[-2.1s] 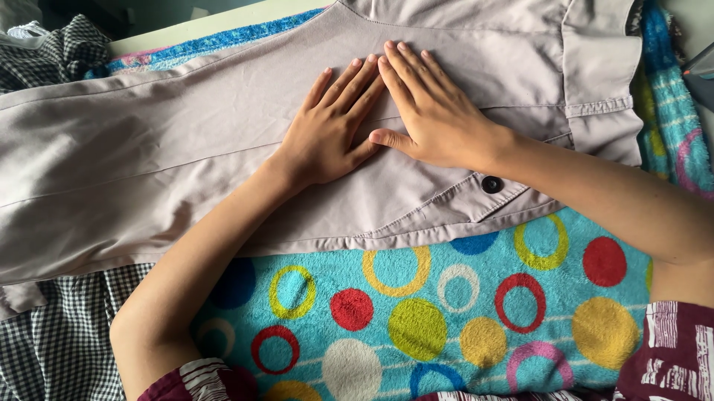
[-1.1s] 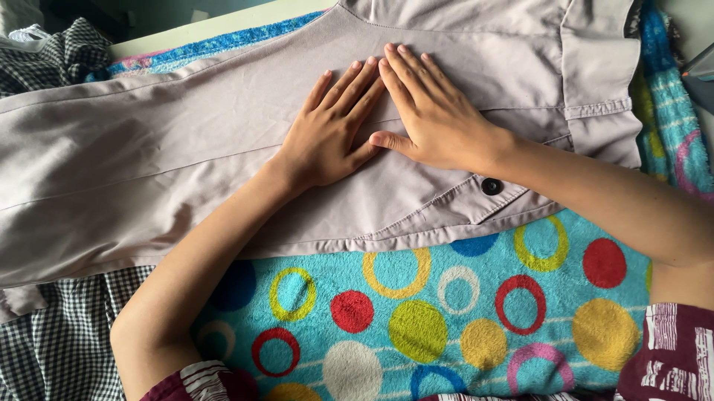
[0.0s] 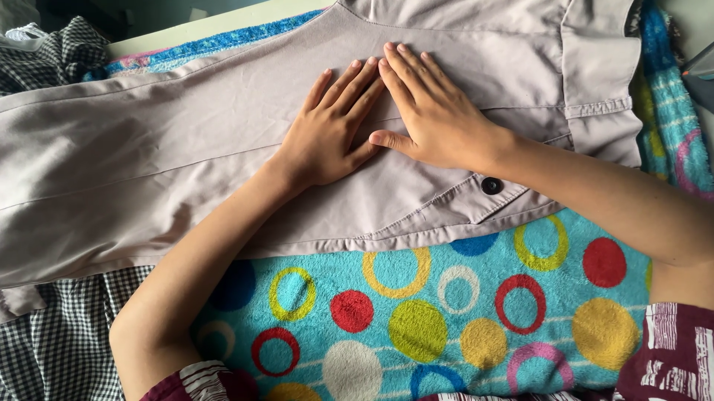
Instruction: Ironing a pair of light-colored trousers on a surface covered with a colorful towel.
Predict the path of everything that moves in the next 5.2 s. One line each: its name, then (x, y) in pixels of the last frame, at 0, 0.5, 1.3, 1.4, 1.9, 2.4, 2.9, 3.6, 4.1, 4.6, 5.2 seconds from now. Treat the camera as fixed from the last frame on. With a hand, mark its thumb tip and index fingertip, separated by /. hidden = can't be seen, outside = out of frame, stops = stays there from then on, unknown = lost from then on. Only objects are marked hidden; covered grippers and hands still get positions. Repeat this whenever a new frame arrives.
left hand: (381, 142)/(379, 72) (381, 142)/(379, 73) (360, 121)/(373, 77) (350, 124)/(374, 98) (357, 140)/(346, 149) (363, 145)/(359, 147) (368, 133)/(364, 128) (392, 156)/(410, 107) (386, 152)/(409, 106) stops
right hand: (373, 142)/(387, 58) (373, 142)/(387, 58) (412, 144)/(427, 148) (411, 145)/(426, 148) (402, 141)/(417, 146) (401, 133)/(411, 142) (400, 136)/(413, 144) (379, 174)/(391, 159) (379, 174)/(392, 153) stops

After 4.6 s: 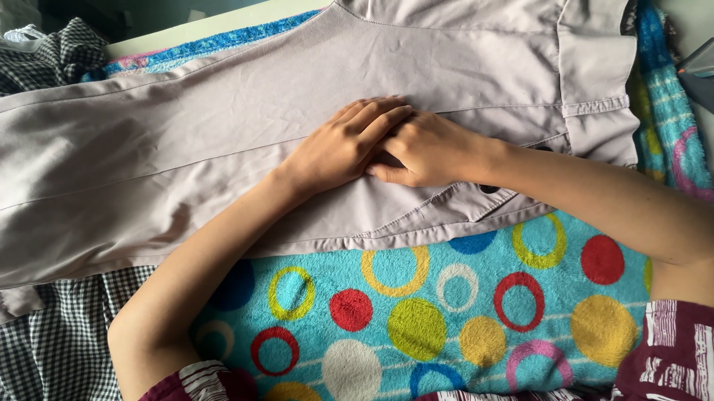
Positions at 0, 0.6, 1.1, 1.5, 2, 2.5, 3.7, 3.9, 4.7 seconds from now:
left hand: (383, 152)/(407, 105) (384, 153)/(407, 105) (387, 146)/(407, 103) (387, 151)/(408, 105) (384, 152)/(406, 103) (386, 149)/(407, 104) (389, 152)/(409, 106) (394, 154)/(397, 92) (210, 268)/(221, 192)
right hand: (377, 174)/(392, 154) (377, 173)/(390, 152) (377, 173)/(389, 154) (376, 175)/(388, 156) (377, 175)/(388, 155) (376, 172)/(386, 153) (377, 175)/(383, 155) (390, 184)/(385, 139) (573, 198)/(554, 128)

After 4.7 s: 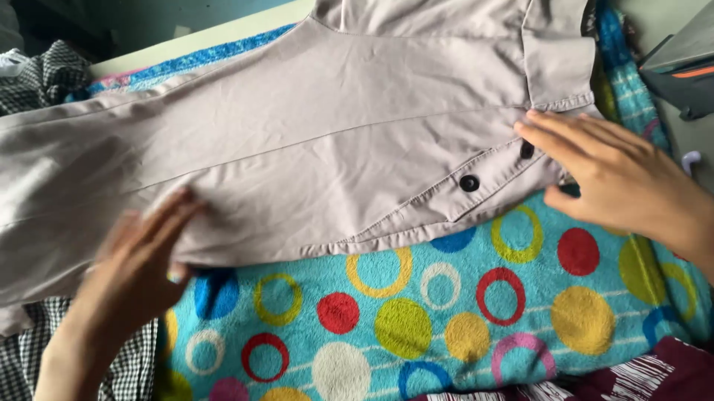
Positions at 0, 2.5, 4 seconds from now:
light-colored trousers with black buttons: (318, 136) (361, 180) (380, 231)
left hand: (197, 278)/(204, 204) outside (202, 269)/(198, 248)
right hand: (542, 193)/(519, 128) (528, 96)/(554, 32) (612, 172)/(613, 131)

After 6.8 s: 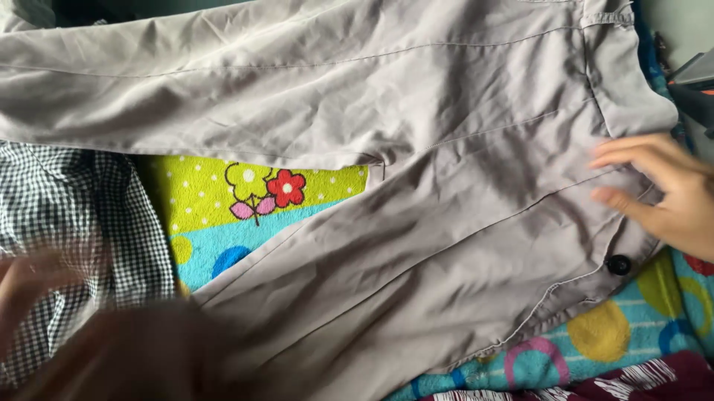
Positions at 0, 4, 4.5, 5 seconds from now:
light-colored trousers with black buttons: hidden (440, 166) (422, 156) (421, 158)

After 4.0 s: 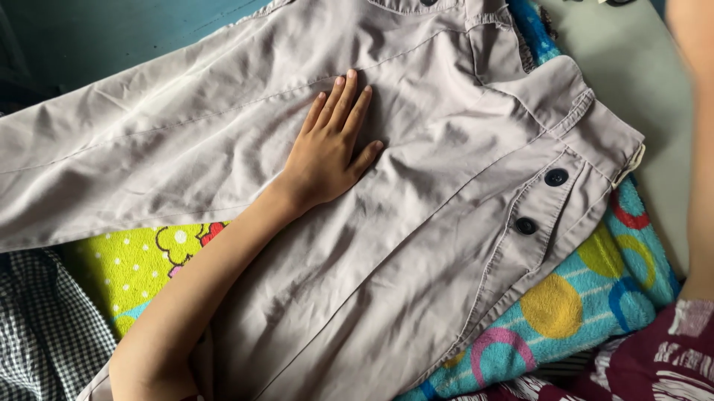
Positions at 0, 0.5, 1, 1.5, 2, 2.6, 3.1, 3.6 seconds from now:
light-colored trousers with black buttons: (363, 184) (354, 172) (355, 172) stops
left hand: (379, 144)/(365, 84) (329, 114)/(336, 64) (341, 127)/(340, 71) (354, 143)/(361, 93) (322, 131)/(329, 98) (162, 79)/(146, 69) (259, 116)/(245, 74) (263, 191)/(227, 117)

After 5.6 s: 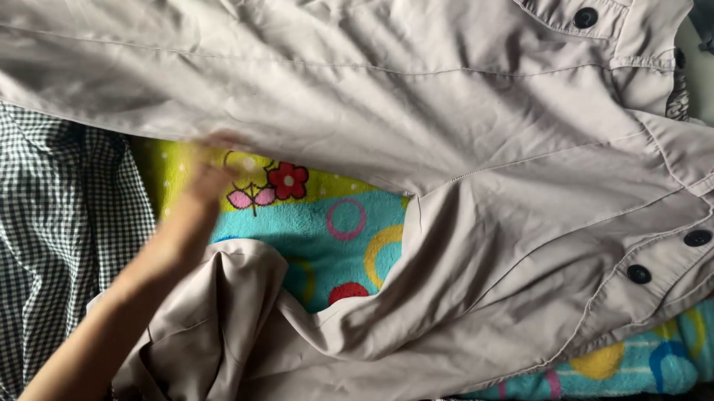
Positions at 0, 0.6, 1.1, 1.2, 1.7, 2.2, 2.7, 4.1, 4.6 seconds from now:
light-colored trousers with black buttons: (435, 178) (425, 182) (431, 201) (433, 203) (433, 195) stops
left hand: (239, 189)/(233, 163) (114, 118)/(73, 67) (145, 184)/(46, 123) (128, 181)/(13, 127) (144, 180)/outside (329, 171)/(348, 139) (368, 205)/(373, 108) (418, 185)/(446, 141) (418, 186)/(444, 140)
right hand: (611, 213)/(626, 165) (409, 211)/(418, 177) (434, 235)/(416, 211) (436, 237)/(415, 216) (464, 190)/(457, 106) (404, 168)/(390, 97) (391, 174)/(376, 101) unknown

